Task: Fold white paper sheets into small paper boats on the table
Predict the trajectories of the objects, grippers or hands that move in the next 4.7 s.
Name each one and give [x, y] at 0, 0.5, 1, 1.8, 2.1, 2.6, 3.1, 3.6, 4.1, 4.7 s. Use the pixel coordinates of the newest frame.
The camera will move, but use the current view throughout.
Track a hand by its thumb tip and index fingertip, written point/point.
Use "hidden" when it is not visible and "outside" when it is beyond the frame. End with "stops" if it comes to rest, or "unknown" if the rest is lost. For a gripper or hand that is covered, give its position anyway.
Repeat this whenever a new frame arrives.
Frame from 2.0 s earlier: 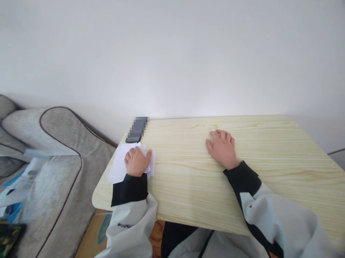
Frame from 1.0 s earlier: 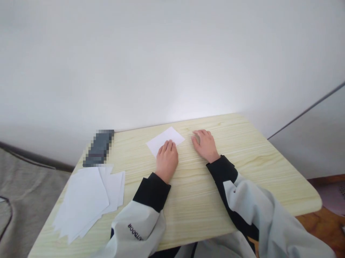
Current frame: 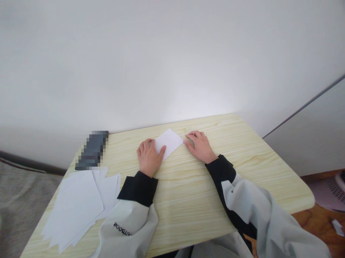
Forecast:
small white paper sheet: [168, 143] [165, 139] [174, 139] [179, 155] [177, 150] [174, 149] [175, 151] stops
left hand: [163, 147]/[156, 141] [160, 142]/[157, 139] [167, 143]/[166, 142] [162, 139]/[170, 142] [170, 147]/[168, 141] [169, 143]/[168, 140] [171, 144]/[170, 144] stops
right hand: [184, 141]/[185, 137] [183, 142]/[182, 139] [182, 142]/[184, 141] [187, 144]/[178, 144] [191, 138]/[179, 135] [181, 146]/[182, 141] [183, 143]/[180, 142] stops

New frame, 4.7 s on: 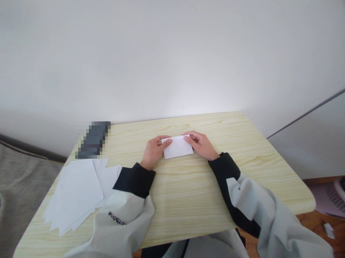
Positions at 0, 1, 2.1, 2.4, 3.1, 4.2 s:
small white paper sheet: [177, 146] [178, 147] [179, 150] stops
left hand: [174, 140]/[171, 139] [175, 142]/[173, 139] [177, 142]/[176, 142] [177, 144]/[178, 144] [174, 143]/[174, 143] [176, 143]/[174, 143]
right hand: [184, 138]/[182, 137] [186, 139]/[183, 138] [182, 142]/[181, 142] [181, 144]/[181, 145] [189, 145]/[190, 147] [185, 143]/[183, 147]

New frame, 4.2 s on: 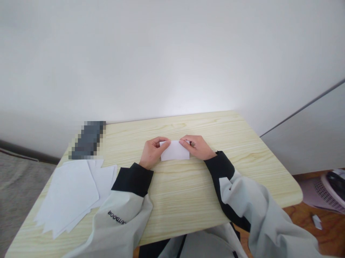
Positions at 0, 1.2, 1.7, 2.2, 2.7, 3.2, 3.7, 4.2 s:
left hand: [172, 142]/[170, 142] [172, 144]/[172, 147] [173, 148]/[174, 144] [174, 153]/[177, 145] [171, 152]/[171, 143] [171, 153]/[173, 142] stops
right hand: [180, 142]/[179, 147] [180, 144]/[180, 144] [181, 140]/[181, 143] [183, 147]/[176, 144] [183, 151]/[175, 148] [186, 149]/[176, 147] stops

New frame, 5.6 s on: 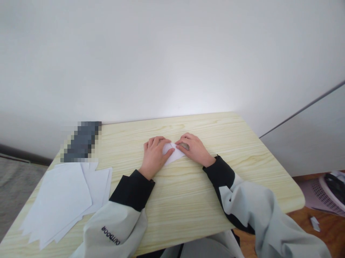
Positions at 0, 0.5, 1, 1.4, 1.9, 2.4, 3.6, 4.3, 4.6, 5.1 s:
small white paper sheet: [174, 153] [172, 157] [174, 161] [174, 159] [175, 160] [176, 163] [178, 160] [177, 145] [176, 143] [177, 139]
left hand: [172, 149]/[171, 142] [172, 146]/[171, 148] [174, 148]/[174, 151] [171, 148]/[170, 151] [174, 149]/[173, 152] [172, 151]/[172, 155] [171, 151]/[175, 149] [169, 149]/[172, 147] [169, 150]/[172, 147] [173, 154]/[176, 146]
right hand: [177, 146]/[176, 145] [177, 148]/[176, 148] [178, 150]/[178, 153] [186, 152]/[187, 157] [179, 152]/[181, 156] [181, 152]/[184, 157] [182, 147]/[183, 147] [182, 151]/[180, 145] [182, 152]/[179, 150] [184, 143]/[185, 145]

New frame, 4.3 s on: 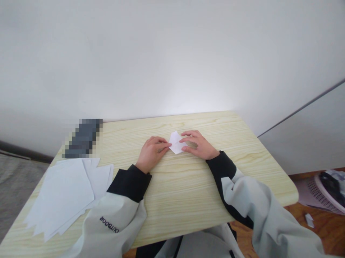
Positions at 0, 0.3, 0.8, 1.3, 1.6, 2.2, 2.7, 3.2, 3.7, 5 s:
left hand: [169, 147]/[172, 145] [170, 147]/[172, 144] [173, 151]/[176, 144] [175, 154]/[178, 148] [176, 156]/[178, 149] [176, 155]/[180, 146] [177, 156]/[182, 147] unknown
right hand: [182, 149]/[180, 143] [182, 149]/[179, 148] [184, 140]/[185, 143] [184, 141]/[187, 142] [185, 143]/[183, 143] [183, 140]/[187, 142] [183, 140]/[187, 142] [184, 140]/[187, 142] [183, 141]/[187, 141] [189, 143]/[187, 134]

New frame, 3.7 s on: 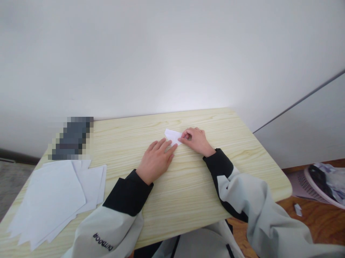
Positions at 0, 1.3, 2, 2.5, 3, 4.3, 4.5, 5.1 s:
small white paper sheet: [172, 137] [175, 137] [175, 138] [175, 137] [176, 137] [174, 144] stops
left hand: [173, 154]/[177, 147] [172, 155]/[176, 147] [171, 155]/[175, 147] [172, 155]/[175, 148] [172, 155]/[174, 149] [169, 147]/[167, 136] [169, 147]/[168, 137] [169, 147]/[169, 139]
right hand: [179, 139]/[183, 140] [185, 141]/[182, 133] [189, 140]/[181, 128] [185, 141]/[181, 130] [179, 144]/[182, 129] [178, 147]/[176, 136] [179, 144]/[176, 137] [179, 141]/[175, 141]

